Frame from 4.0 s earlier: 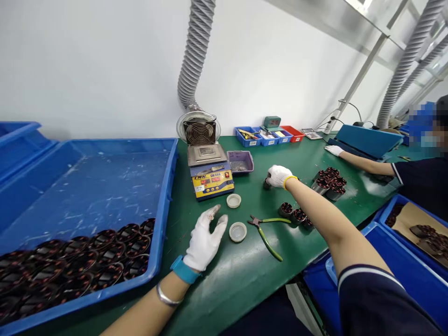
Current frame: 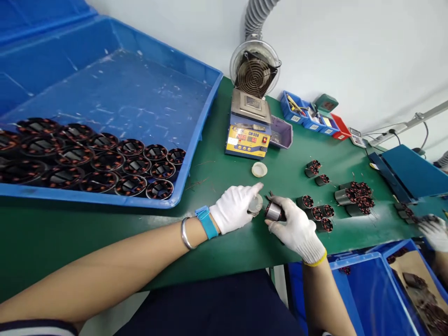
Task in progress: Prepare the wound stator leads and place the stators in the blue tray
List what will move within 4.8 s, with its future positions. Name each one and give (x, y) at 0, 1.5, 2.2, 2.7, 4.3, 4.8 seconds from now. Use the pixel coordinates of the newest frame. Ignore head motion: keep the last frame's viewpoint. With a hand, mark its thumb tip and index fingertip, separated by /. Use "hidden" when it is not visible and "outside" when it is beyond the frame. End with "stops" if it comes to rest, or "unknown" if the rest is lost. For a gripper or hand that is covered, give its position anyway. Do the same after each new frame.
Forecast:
small wound stator: (274, 212) hidden (266, 86) (299, 178) (296, 198) (296, 198)
small wound stator: (310, 171) hidden hidden hidden (217, 224) (221, 213)
left hand: (253, 208)/(261, 185) (255, 187)/(248, 174) (257, 187)/(248, 173) (254, 190)/(248, 175) unknown

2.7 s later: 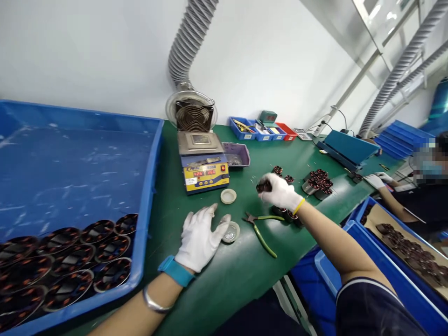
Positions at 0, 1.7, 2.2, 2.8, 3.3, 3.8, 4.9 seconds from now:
small wound stator: (265, 188) (270, 207) stops
small wound stator: hidden (205, 281) (203, 265) (231, 252) (242, 250) (245, 228) (246, 222)
right hand: (260, 194)/(260, 185) (211, 264)/(206, 255) (259, 221)/(254, 227) (229, 269)/(237, 235) (240, 259)/(244, 238) (249, 232)/(243, 218) (244, 222)/(239, 217)

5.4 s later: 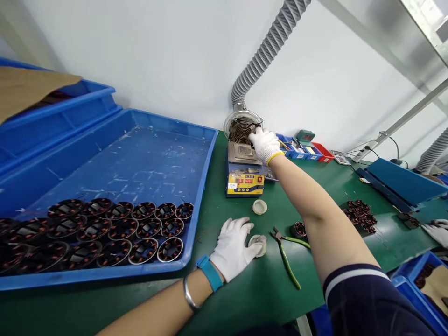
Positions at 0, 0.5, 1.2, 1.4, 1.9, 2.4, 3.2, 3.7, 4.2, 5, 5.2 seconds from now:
small wound stator: (263, 181) (254, 138) (294, 195) (305, 211) (301, 221) stops
small wound stator: (320, 205) (320, 205) (320, 205) (320, 205) (321, 206) (322, 206) (236, 263) (245, 302) (261, 287) (277, 271) (280, 273)
left hand: (260, 242)/(253, 228) (259, 242)/(254, 228) (255, 242)/(252, 228) (256, 241)/(252, 229) (259, 242)/(252, 230) (256, 233)/(252, 221) (237, 233)/(245, 257) unknown

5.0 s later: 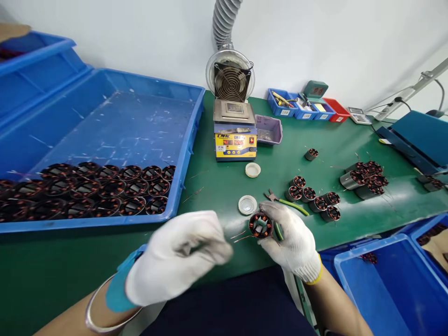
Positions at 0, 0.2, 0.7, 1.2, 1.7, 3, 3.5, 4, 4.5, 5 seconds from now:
small wound stator: (260, 225) (261, 227) (266, 223) (267, 208) (260, 211) hidden (236, 85) (278, 140) (315, 187) (315, 187)
small wound stator: (311, 155) (311, 155) (311, 155) (311, 155) (311, 155) (311, 155) (311, 155) (311, 155) (311, 155) (300, 153)
left hand: (230, 233)/(226, 240) (246, 225)/(244, 228) (254, 201)/(250, 218) (251, 216)/(250, 182) (243, 210)/(248, 182) (246, 196)/(239, 180) (246, 197)/(239, 181) (245, 197)/(238, 180) (246, 199)/(237, 181) (238, 184)/(231, 172)
right hand: (265, 233)/(261, 207) (265, 235)/(262, 211) (270, 233)/(267, 209) (268, 217)/(264, 196) (260, 219)/(258, 197) unknown

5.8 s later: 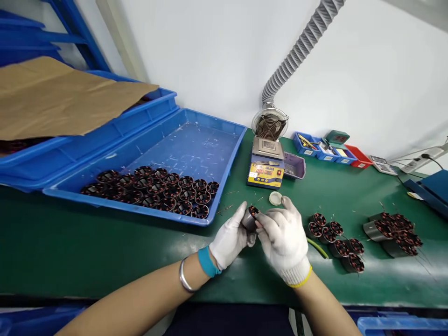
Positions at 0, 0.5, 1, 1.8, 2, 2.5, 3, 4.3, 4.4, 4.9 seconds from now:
small wound stator: (251, 218) (249, 227) (251, 226) (273, 248) (275, 250) (290, 244) (282, 242) (283, 246) (287, 235) (281, 132)
left hand: (249, 204)/(255, 215) (240, 200)/(241, 212) (256, 235)/(249, 208) (262, 244)/(253, 254) (250, 232)/(256, 244) (275, 231)/(268, 213) (269, 240)/(275, 211) (269, 244)/(273, 208) (271, 248)/(273, 212) (269, 218)/(264, 203)
right hand: (264, 223)/(257, 218) (255, 222)/(247, 223) (275, 222)/(273, 227) (277, 255)/(276, 230) (285, 255)/(283, 233) (290, 254)/(294, 231) (280, 252)/(282, 232) (287, 248)/(280, 237) (292, 238)/(284, 227) (277, 144)/(276, 136)

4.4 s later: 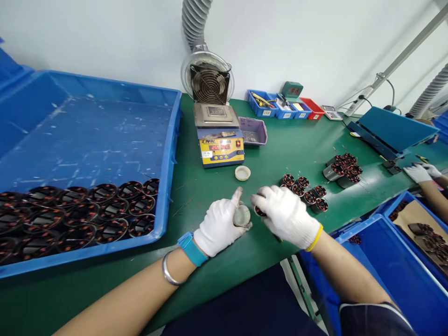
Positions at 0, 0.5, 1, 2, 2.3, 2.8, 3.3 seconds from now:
small wound stator: (261, 207) (222, 85) (221, 86) (318, 181) (312, 186) stops
large wound stator: (333, 171) (333, 171) (333, 171) (333, 171) (337, 172) (335, 171) (264, 212)
left hand: (248, 224)/(241, 189) (237, 198)/(229, 183) (240, 199)/(231, 183) (241, 205)/(228, 188) (238, 204)/(228, 190) (239, 205)/(227, 191) (256, 193)/(271, 194)
right hand: (265, 210)/(256, 201) (224, 105)/(220, 95) (213, 91)/(226, 90) (312, 177)/(316, 177) (345, 169)/(343, 167) (337, 173)/(341, 168) (286, 238)/(282, 221)

